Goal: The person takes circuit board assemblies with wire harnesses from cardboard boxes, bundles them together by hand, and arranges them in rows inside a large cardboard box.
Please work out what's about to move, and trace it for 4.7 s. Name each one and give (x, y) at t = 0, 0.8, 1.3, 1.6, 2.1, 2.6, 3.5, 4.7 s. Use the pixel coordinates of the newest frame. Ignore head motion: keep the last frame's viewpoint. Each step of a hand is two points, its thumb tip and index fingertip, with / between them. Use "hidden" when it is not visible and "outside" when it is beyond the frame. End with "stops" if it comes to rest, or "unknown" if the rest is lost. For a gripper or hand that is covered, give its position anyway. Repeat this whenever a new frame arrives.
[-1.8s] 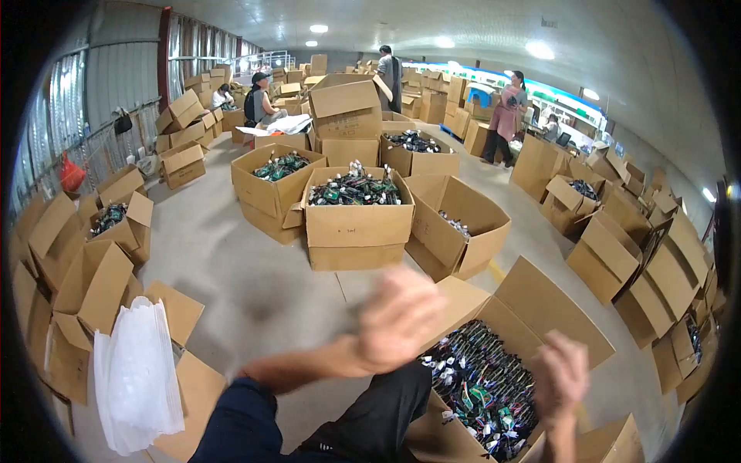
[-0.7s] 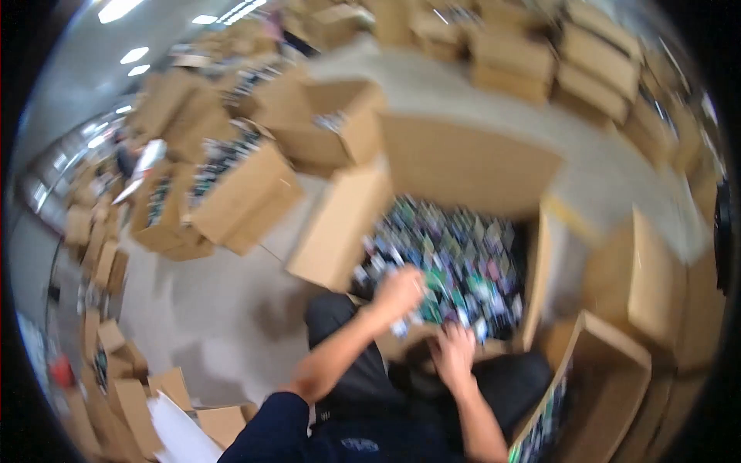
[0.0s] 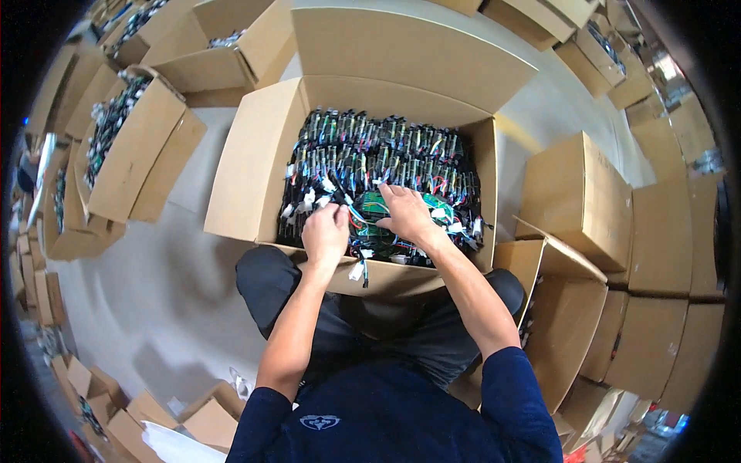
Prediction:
bundle of wired circuit boards: (365, 213) (382, 207) (362, 150) (433, 182) (443, 227) (372, 242) (404, 231) (318, 250)
left hand: (346, 206)/(339, 214) (362, 239)/(364, 230) (347, 157)/(339, 140) (399, 203)/(383, 162) (391, 277)/(396, 201) (330, 219)/(345, 194) (440, 197)/(439, 183) (289, 234)/(328, 230)
right hand: (380, 218)/(382, 184) (403, 199)/(406, 183) (463, 174)/(475, 153) (421, 221)/(448, 173) (405, 256)/(456, 198) (364, 269)/(414, 215) (357, 256)/(413, 205) (432, 220)/(447, 195)

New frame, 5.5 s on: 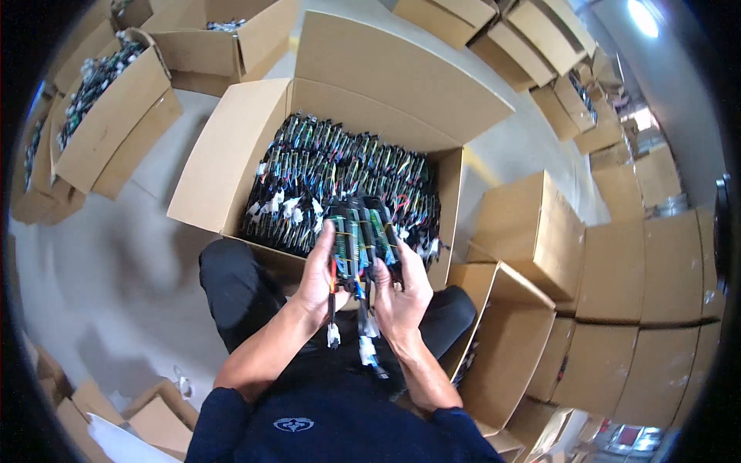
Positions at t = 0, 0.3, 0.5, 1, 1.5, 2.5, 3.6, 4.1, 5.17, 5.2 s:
bundle of wired circuit boards: (359, 241) (297, 269) (288, 267) (278, 257) (324, 251) (251, 256) (284, 247) (282, 268) (282, 278) (282, 279)
green circuit board with wires: (360, 231) (360, 231) (362, 234) (383, 216) (352, 237) hidden hidden hidden hidden hidden
left hand: (324, 221)/(368, 221) (258, 244)/(312, 243) (248, 249)/(295, 242) (239, 239)/(293, 227) (285, 234)/(324, 229) (200, 246)/(257, 222) (236, 236)/(285, 224) (221, 261)/(265, 237) stops
right hand: (375, 262)/(396, 238) (331, 307)/(332, 268) (367, 226)/(371, 208) (372, 227)/(390, 202) (363, 228)/(359, 214) (333, 260)/(340, 238) (342, 262)/(336, 225) (339, 290)/(331, 245) (333, 311)/(330, 244) (333, 315)/(325, 247)

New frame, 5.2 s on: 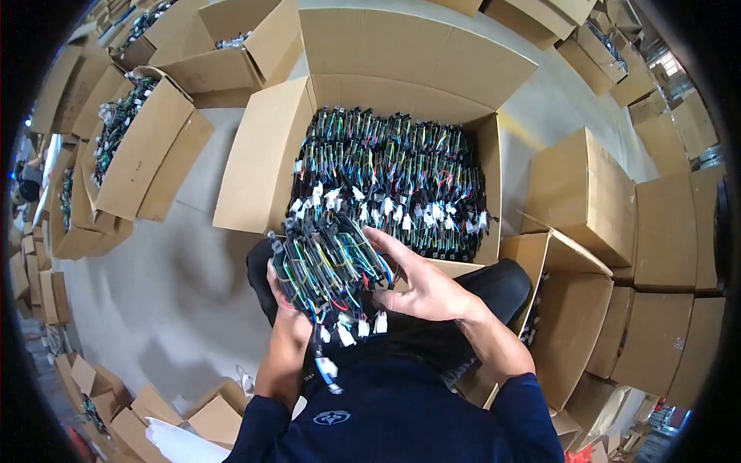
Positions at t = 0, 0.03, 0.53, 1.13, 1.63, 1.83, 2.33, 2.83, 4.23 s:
bundle of wired circuit boards: (330, 266) (330, 267) (360, 275) (390, 227) (339, 114) (335, 116) (327, 118) stops
left hand: (268, 257)/(307, 234) (268, 253)/(308, 233) (311, 256)/(350, 252) (373, 252)/(357, 230) (321, 122)/(325, 120) (322, 126)/(322, 121) (314, 131)/(300, 116) (322, 138)/(321, 120) (410, 269)/(408, 251)
right hand: (382, 295)/(372, 227) (382, 299)/(368, 231) (373, 306)/(395, 258) (394, 259)/(420, 228) (339, 124)/(356, 121) (334, 124)/(358, 114) (322, 130)/(356, 112) (342, 144)/(348, 122) (497, 329)/(513, 334)

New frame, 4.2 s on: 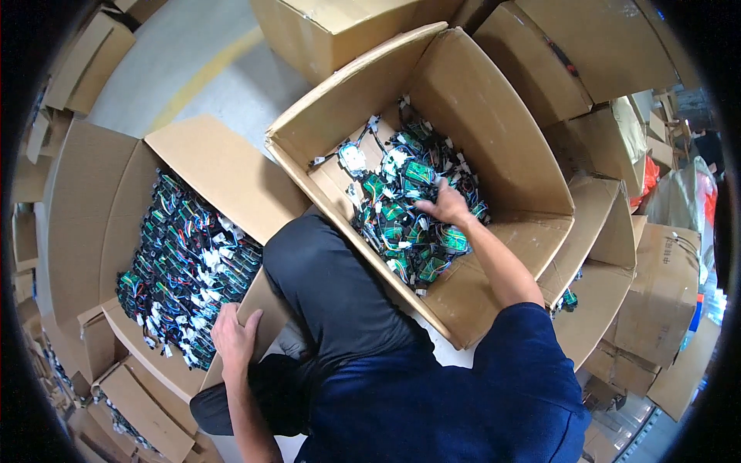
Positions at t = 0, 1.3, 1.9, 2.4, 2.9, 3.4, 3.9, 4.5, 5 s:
bundle of wired circuit boards: (419, 179) (457, 143) (166, 377) (165, 380) (178, 422) (213, 396) (199, 381) (211, 385) (209, 383)
left hand: (257, 314)/(238, 310) (252, 308)/(240, 300) (150, 392)/(159, 372) (167, 381)/(161, 358) (178, 428)/(160, 400) (207, 403)/(199, 371) (193, 399)/(184, 359) (193, 388)/(202, 372) (203, 392)/(190, 356)
right hand: (417, 205)/(443, 183) (525, 103)/(507, 84) (174, 418)/(170, 300) (223, 418)/(211, 409) (139, 407)/(133, 366) unknown

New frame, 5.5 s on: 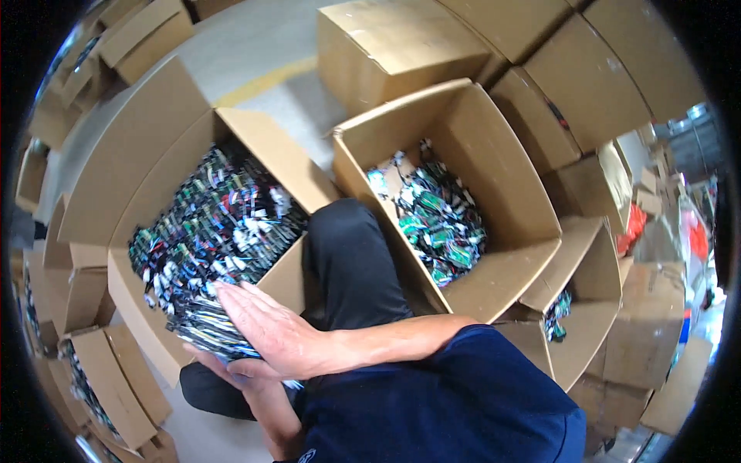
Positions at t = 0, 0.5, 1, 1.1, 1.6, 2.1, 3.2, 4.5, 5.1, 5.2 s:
bundle of wired circuit boards: (220, 326) (214, 305) (232, 320) (230, 322) (241, 283) (281, 296) (253, 288) (234, 304) (227, 324) (239, 328)
green circuit board with wires: (380, 182) (380, 182) (375, 189) (364, 188) (459, 119) (317, 265) hidden hidden hidden hidden
left hand: (187, 350)/(201, 301) (189, 301)/(185, 288) (195, 330)/(215, 297) (197, 334)/(216, 299) (186, 291)/(240, 243) (222, 298)/(266, 252) (202, 300)/(232, 264) (192, 319)/(215, 268) (203, 346)/(206, 312) (250, 332)/(228, 307)
right hand: (238, 369)/(222, 288) (405, 152)/(410, 137) (375, 201)/(383, 197) (369, 200)/(376, 199) (473, 124)/(474, 115) (297, 260)/(303, 244) (277, 310)/(267, 242) (356, 165)/(368, 124) (243, 317)/(234, 288) (254, 317)/(247, 287)

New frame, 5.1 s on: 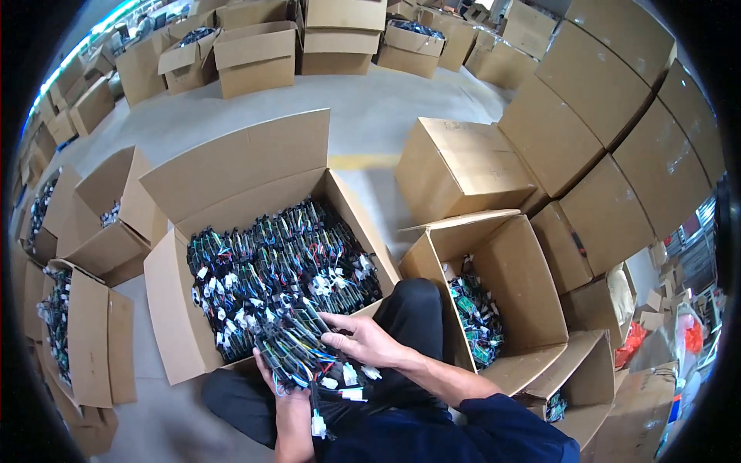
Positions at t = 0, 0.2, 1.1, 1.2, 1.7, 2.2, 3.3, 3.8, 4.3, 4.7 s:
bundle of wired circuit boards: (294, 343) (299, 352) (322, 349) (322, 350) (327, 348) (325, 338) (236, 229) (238, 232) (233, 237) (250, 229)
left hand: (253, 356)/(271, 327) (309, 358)/(288, 333) (281, 351)/(313, 333) (280, 350)/(310, 333) (285, 350)/(300, 349) (316, 361)/(298, 347) (236, 236)/(231, 235) (237, 243)/(233, 247) (237, 261)/(215, 242) (234, 259)/(209, 246)
right hand: (323, 339)/(316, 315) (328, 344)/(322, 320) (337, 368)/(350, 330) (336, 369)/(351, 328) (337, 362)/(352, 326) (331, 355)/(341, 327) (242, 230)/(255, 221) (244, 238)/(258, 220) (237, 241)/(257, 220) (238, 255)/(249, 235)

